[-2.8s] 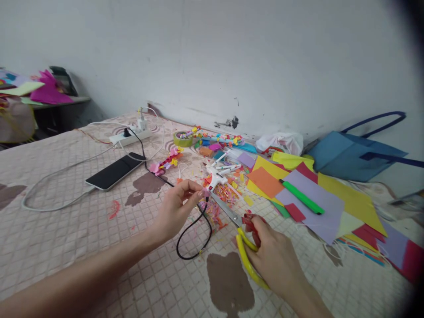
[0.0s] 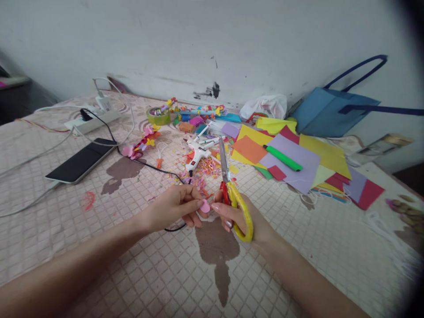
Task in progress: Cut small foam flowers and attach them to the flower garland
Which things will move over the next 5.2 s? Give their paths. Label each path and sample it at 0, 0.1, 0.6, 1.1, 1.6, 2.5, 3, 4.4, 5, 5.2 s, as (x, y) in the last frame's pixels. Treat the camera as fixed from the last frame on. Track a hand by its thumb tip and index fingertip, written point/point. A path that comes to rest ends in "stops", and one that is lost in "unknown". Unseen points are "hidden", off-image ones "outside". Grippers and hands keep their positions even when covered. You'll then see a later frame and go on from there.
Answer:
scissors with yellow and red handles: (228, 184) (228, 184) (231, 181) (230, 180) (235, 179) (229, 180) (230, 179) (229, 185) (223, 185) (221, 186)
small pink foam cutout: (205, 207) (206, 208) (209, 202) (209, 204) (207, 201) (202, 192) (205, 194) (201, 194) (203, 199) (202, 199)
left hand: (210, 204)/(205, 208) (211, 205)/(205, 210) (212, 200)/(205, 202) (213, 201)/(205, 205) (210, 197)/(204, 202) (204, 190)/(199, 193) (204, 188)/(204, 188) (200, 192)/(196, 203) (203, 195)/(200, 197) (201, 197)/(197, 202)
right hand: (212, 204)/(215, 205) (211, 204)/(216, 204) (213, 200)/(218, 197) (212, 200)/(218, 198) (216, 193)/(221, 194) (206, 195)/(215, 192) (208, 192)/(216, 192) (202, 200)/(211, 198) (201, 202)/(211, 199) (204, 205)/(211, 199)

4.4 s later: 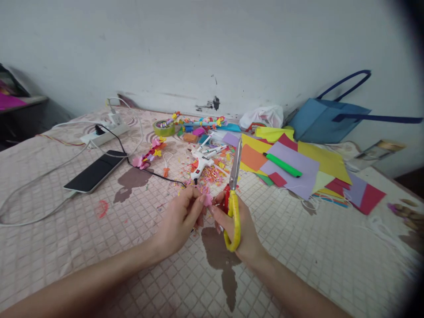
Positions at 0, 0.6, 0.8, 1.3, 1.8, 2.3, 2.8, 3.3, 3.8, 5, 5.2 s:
scissors with yellow and red handles: (233, 192) (227, 191) (225, 192) (232, 187) (229, 189) (247, 180) (220, 207) (214, 209) (215, 208) (226, 199) (244, 187)
small pink foam cutout: (207, 201) (210, 205) (208, 205) (209, 203) (209, 205) (203, 194) (194, 178) (190, 175) (187, 175) (186, 175) (183, 172)
left hand: (207, 198)/(203, 208) (209, 201)/(207, 203) (207, 203)/(204, 208) (208, 201)/(202, 207) (211, 206)/(203, 211) (206, 193)/(198, 201) (193, 178)/(193, 186) (189, 176)/(189, 184) (188, 175)/(188, 185) (185, 174)/(185, 183) (183, 170)/(182, 179)
right hand: (209, 205)/(217, 204) (208, 208)/(217, 205) (210, 211)/(217, 205) (213, 203)/(219, 202) (211, 204)/(218, 203) (233, 189)/(241, 190) (210, 212)/(214, 225) (201, 216)/(210, 229) (200, 218)/(210, 229) (214, 207)/(220, 217) (233, 194)/(239, 198)

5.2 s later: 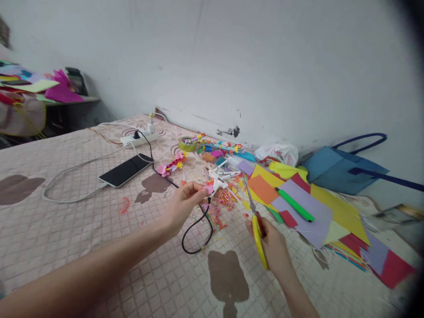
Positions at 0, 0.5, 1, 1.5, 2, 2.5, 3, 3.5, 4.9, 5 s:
scissors with yellow and red handles: (255, 217) (262, 222) (269, 226) stops
small pink foam cutout: (209, 190) (192, 190) (181, 186) (189, 184) (195, 177) (208, 176) (221, 196) (236, 197) (236, 220) (236, 221)
white loop with orange tassel: (184, 181) (184, 181) (184, 181) (184, 181) (184, 181) (184, 181) (182, 185) (183, 185) (218, 246) (220, 247)
left hand: (209, 188)/(205, 196) (197, 191)/(190, 195) (185, 187)/(178, 191) (190, 183)/(186, 187) (179, 174)/(173, 182) (173, 178)/(175, 183) (183, 178)/(181, 179) (189, 175)/(186, 172) (229, 247)/(221, 234) (229, 249)/(222, 234)
right hand: (246, 222)/(250, 227) (270, 226)/(273, 225) (225, 199)/(226, 207) (189, 181)/(192, 187) (195, 175)/(199, 181) (211, 178)/(213, 184) (224, 198)/(223, 202) (238, 199)/(239, 204) (240, 224)/(240, 221) (240, 225)/(240, 222)

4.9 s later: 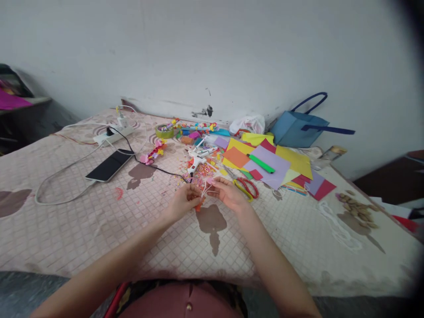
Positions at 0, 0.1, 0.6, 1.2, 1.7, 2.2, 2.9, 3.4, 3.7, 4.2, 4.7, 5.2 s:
small pink foam cutout: (209, 181) (209, 182) (211, 181) (214, 177) (218, 175) (218, 175) (222, 174) (213, 180) (212, 182) (205, 189) (206, 190) (202, 194)
left hand: (206, 200)/(200, 194) (207, 201)/(201, 194) (209, 207)/(206, 199) (210, 207)/(210, 206) (210, 207)/(208, 197) (211, 206)/(213, 200) (208, 201)/(209, 196) (205, 196)/(206, 193) (204, 194)/(207, 193) (203, 192)/(203, 195) (205, 198)/(205, 194) (201, 189)/(200, 187)
right hand: (212, 183)/(213, 181) (212, 183)/(213, 182) (212, 183)/(213, 183) (216, 179)/(216, 179) (218, 177)/(221, 179) (218, 177)/(220, 179) (222, 174)/(224, 177) (215, 181)/(217, 183) (213, 184)/(215, 186) (207, 191)/(210, 193) (206, 191)/(210, 193) (202, 195)/(206, 197)

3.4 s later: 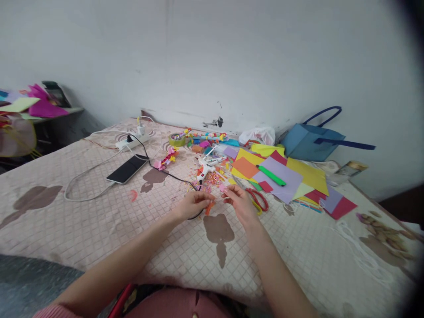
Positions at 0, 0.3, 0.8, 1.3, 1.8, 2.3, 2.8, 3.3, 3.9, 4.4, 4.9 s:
small pink foam cutout: (223, 188) (221, 190) (214, 197) (214, 197) (210, 202) (210, 201) (214, 197) (214, 196) (212, 200) stops
left hand: (213, 203)/(215, 200) (212, 201)/(215, 201) (212, 200)/(212, 202) (214, 206)/(214, 201) (210, 196)/(209, 194) stops
right hand: (224, 189)/(226, 191) (222, 192)/(224, 194) (215, 198)/(218, 201) (215, 198)/(218, 201) (211, 202)/(215, 205) (211, 201)/(214, 205) (215, 197)/(217, 199) (215, 197)/(218, 199) (211, 200)/(216, 202) (209, 201)/(213, 205) (210, 200)/(212, 203)

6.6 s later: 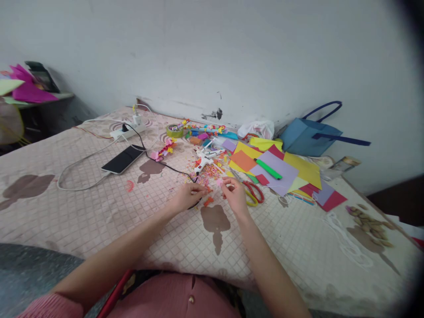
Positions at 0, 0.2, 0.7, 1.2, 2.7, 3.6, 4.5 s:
small pink foam cutout: (220, 183) (218, 182) (209, 185) (194, 175) (150, 158) (148, 156) (142, 151)
pink, red and yellow flower garland: (163, 150) (163, 150) (163, 150) (163, 150) (161, 154) (162, 154) (156, 167)
left hand: (208, 193)/(208, 194) (206, 190)/(207, 189) (210, 187)/(207, 187) (196, 175)/(191, 179) (151, 154)/(148, 163) (148, 153)/(146, 160) (142, 151)/(141, 155)
right hand: (220, 183)/(223, 186) (220, 182)/(223, 186) (211, 185)/(213, 189) (213, 181)/(211, 185) (165, 148)/(161, 148) (163, 146)/(161, 148) (158, 158)/(160, 159)

